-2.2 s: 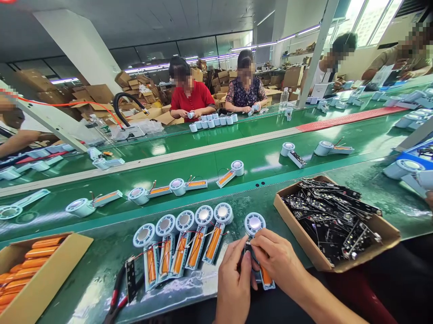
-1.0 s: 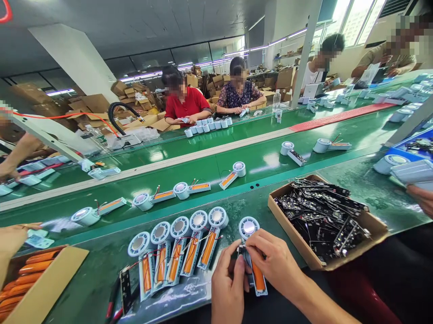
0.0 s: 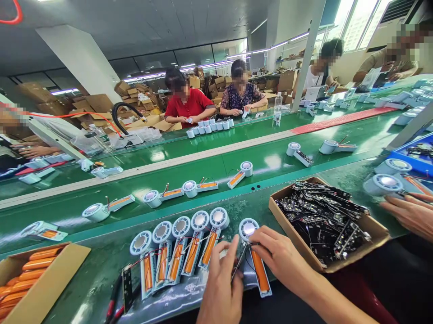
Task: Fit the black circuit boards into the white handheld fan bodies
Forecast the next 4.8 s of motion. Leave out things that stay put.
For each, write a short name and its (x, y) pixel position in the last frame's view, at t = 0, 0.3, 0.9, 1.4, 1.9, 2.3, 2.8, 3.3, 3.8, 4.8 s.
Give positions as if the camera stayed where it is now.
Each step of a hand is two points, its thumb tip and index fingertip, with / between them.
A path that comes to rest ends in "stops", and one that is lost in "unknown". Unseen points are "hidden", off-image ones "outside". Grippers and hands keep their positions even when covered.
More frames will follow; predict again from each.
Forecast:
black circuit board: (239, 262) (239, 260) (253, 256) (260, 263) (262, 231) (260, 227) (275, 243) (271, 250) (268, 250) (266, 252)
left hand: (236, 268)/(241, 238) (242, 257)/(237, 229) (259, 251)/(262, 226) (253, 249)/(260, 225) (254, 248)/(259, 224) (255, 249)/(257, 224) (257, 246)/(255, 224) (249, 241)/(252, 223) (252, 245)/(248, 216) (252, 248)/(248, 221)
right hand: (256, 245)/(248, 246) (254, 255)/(238, 252) (277, 243)/(260, 231) (265, 311)/(267, 313) (276, 218)/(260, 220) (269, 227)/(255, 218) (286, 247)/(258, 241) (269, 253)/(266, 251) (268, 249)/(266, 258) (266, 254)/(260, 240)

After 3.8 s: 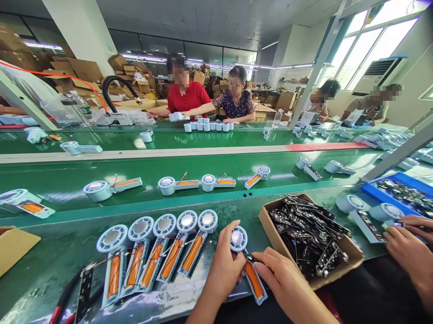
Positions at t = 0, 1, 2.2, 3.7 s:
white handheld fan body: (246, 260) (246, 257) (249, 257) (254, 295)
black circuit board: (256, 262) (253, 263) (258, 272) (263, 323)
left hand: (239, 254)/(239, 223) (239, 258)/(239, 228) (244, 255)/(241, 230) (248, 297)/(251, 254)
right hand: (256, 260)/(253, 270) (253, 266)/(249, 250) (266, 282)/(256, 269) (266, 303)/(242, 314)

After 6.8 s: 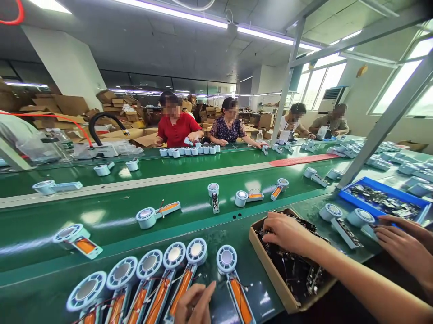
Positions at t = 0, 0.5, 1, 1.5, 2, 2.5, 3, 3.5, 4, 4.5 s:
black circuit board: hidden hidden outside (215, 296) (207, 305) (206, 312) (214, 315) (215, 312) (209, 309) (210, 311)

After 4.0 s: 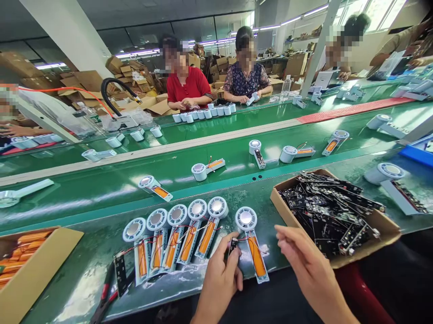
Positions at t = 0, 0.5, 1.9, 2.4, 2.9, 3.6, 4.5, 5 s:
left hand: (238, 246)/(238, 236) (239, 248)/(236, 235) (235, 245)/(236, 238) (238, 251)/(239, 236) (235, 247)/(240, 246) unknown
right hand: (279, 247)/(271, 233) (252, 243)/(246, 242) (244, 243)/(241, 251) (242, 246)/(244, 255) (241, 247)/(241, 254) (242, 246)/(246, 254) (269, 256)/(260, 248) (253, 239)/(247, 237)

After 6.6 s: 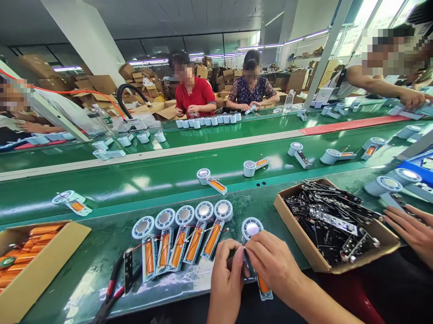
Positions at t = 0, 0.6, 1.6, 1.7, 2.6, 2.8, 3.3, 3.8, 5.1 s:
black circuit board: (236, 260) (241, 257) (239, 262) (237, 262) (246, 259) (245, 257) (247, 258) (242, 263) (275, 224)
left hand: (243, 249)/(245, 251) (242, 262)/(242, 238) (242, 258)/(246, 242) (242, 257)/(246, 242) (243, 261)/(249, 240) (244, 261)/(249, 240) (243, 264)/(246, 240) (243, 260)/(249, 241) (262, 253)/(257, 216)
right hand: (250, 249)/(248, 258) (249, 245)/(247, 254) (252, 251)/(250, 260) (251, 252)/(251, 262) (255, 246)/(254, 257) (255, 246)/(255, 257) (253, 250)/(251, 260) (255, 245)/(250, 255) (267, 231)/(266, 218)

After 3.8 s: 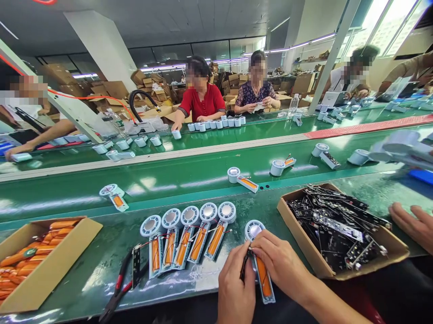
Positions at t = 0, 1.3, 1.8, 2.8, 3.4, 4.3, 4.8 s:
black circuit board: (245, 264) (277, 227) (281, 252) (272, 258) (267, 258) (276, 253) (272, 255)
left hand: (246, 261)/(251, 243) (264, 255)/(260, 218) (257, 246)/(255, 219) (253, 248)/(249, 217) (254, 245)/(247, 219) (253, 256)/(262, 245) (249, 253)/(255, 237)
right hand: (258, 247)/(252, 256) (270, 234)/(268, 220) (285, 257)/(267, 248) (269, 261)/(261, 252) (278, 269)/(260, 253) (281, 262)/(260, 250) (281, 265)/(268, 248)

